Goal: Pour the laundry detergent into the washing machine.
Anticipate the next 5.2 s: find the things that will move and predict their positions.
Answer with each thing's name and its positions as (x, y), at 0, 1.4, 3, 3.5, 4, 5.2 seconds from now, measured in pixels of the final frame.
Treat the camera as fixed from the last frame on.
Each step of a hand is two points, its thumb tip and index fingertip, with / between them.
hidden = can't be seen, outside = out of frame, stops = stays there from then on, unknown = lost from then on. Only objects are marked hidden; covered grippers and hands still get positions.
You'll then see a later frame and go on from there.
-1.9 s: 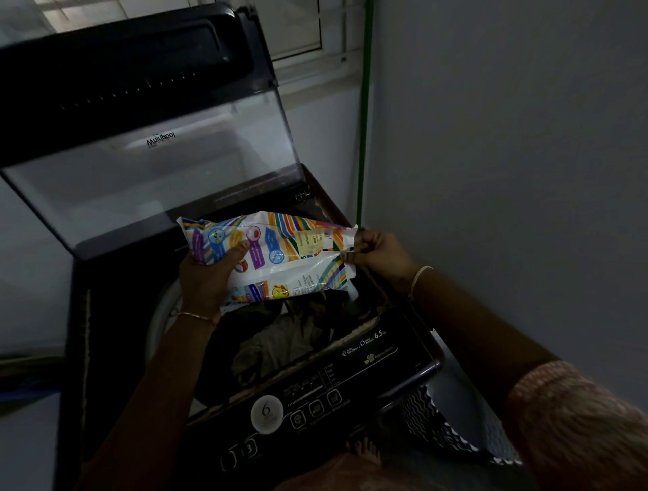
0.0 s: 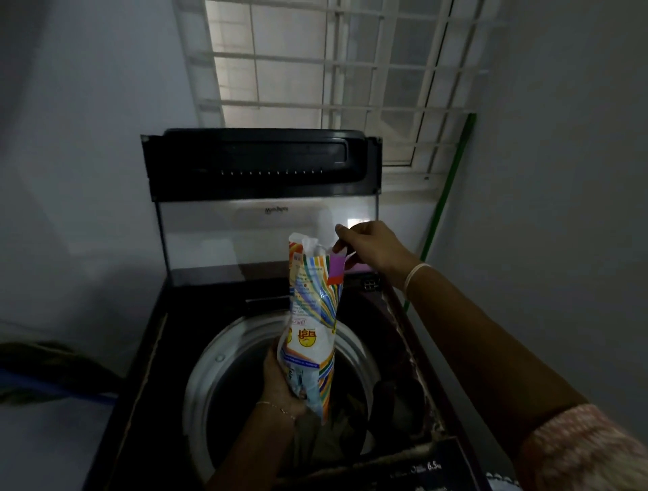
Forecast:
colorful detergent bag: (312, 319) (191, 379) outside outside outside outside
right hand: (337, 222)/(336, 251) (143, 267)/(143, 297) outside outside outside outside

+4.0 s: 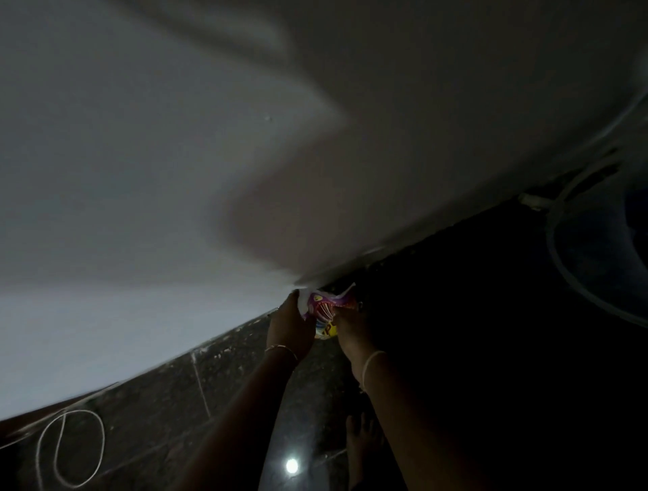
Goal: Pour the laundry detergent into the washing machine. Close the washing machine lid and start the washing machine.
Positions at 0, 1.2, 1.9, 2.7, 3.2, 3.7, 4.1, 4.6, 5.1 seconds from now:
colorful detergent bag: (326, 312) outside outside hidden hidden hidden hidden hidden hidden

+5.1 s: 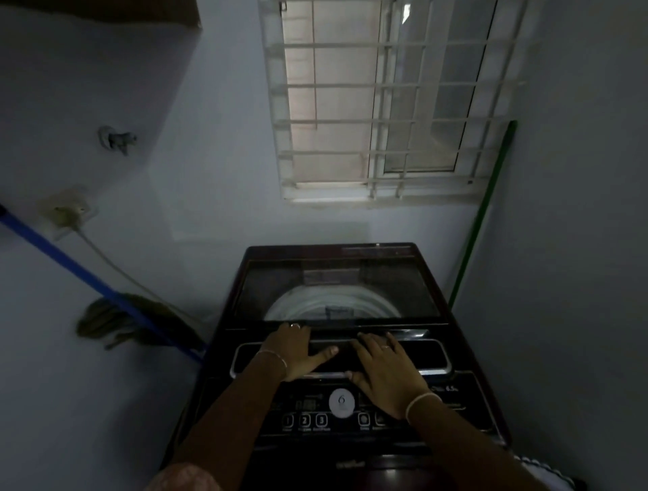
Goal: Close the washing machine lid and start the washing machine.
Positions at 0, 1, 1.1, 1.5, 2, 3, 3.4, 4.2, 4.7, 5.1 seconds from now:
left hand: (338, 349)/(309, 342) (233, 318)/(220, 297) (196, 308)/(183, 287) (94, 256)/(74, 225) (94, 235)/(90, 213) (152, 234)/(126, 207) (220, 265)/(192, 232) (295, 449)/(280, 394) (290, 478)/(284, 412) (290, 464)/(287, 410)
right hand: (347, 370)/(359, 353) (271, 316)/(270, 290) (239, 299)/(238, 274) (147, 247)/(144, 218) (163, 264)/(159, 240) (158, 250)/(155, 221) (236, 285)/(232, 250) (388, 452)/(400, 365) (384, 451)/(418, 368) (383, 452)/(414, 367)

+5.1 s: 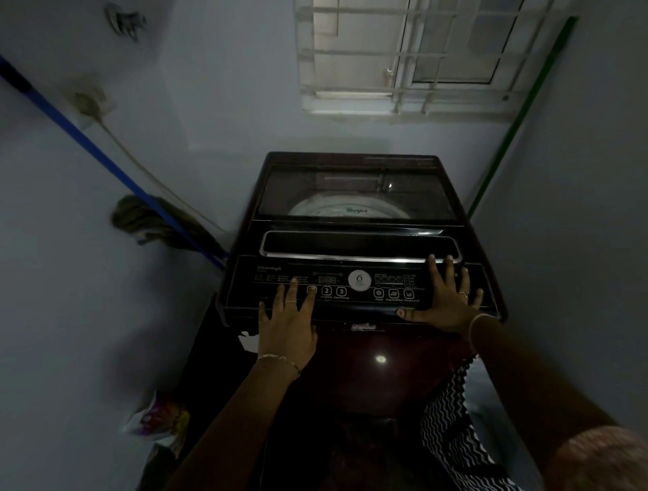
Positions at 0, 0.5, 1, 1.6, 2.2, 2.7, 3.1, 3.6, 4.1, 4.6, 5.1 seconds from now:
left hand: (315, 321)/(312, 281) (319, 331)/(311, 281) (322, 338)/(325, 282) (325, 337)/(327, 281) (332, 330)/(329, 280) (337, 328)/(329, 278) (340, 326)/(329, 279) (338, 328)/(329, 281) (338, 327)/(329, 280) (339, 329)/(330, 280) (341, 339)/(330, 280)

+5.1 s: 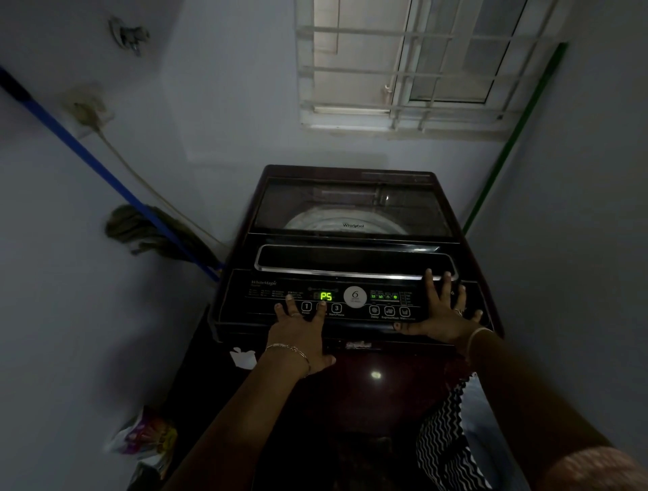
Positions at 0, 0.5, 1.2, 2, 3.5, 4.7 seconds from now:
left hand: (335, 358)/(326, 296) (334, 366)/(337, 299) (334, 363)/(338, 298) (332, 366)/(337, 300) (385, 346)/(378, 296) (392, 347)/(374, 301)

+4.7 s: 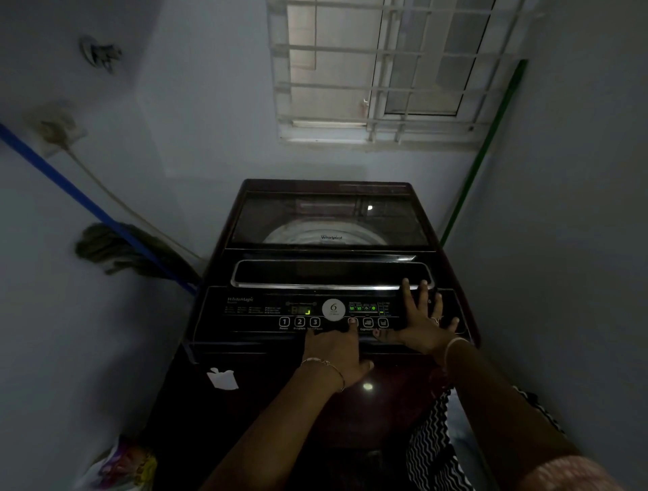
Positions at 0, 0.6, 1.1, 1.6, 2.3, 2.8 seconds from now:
right hand: (369, 338)/(401, 279) (370, 336)/(402, 279) (379, 321)/(402, 280) stops

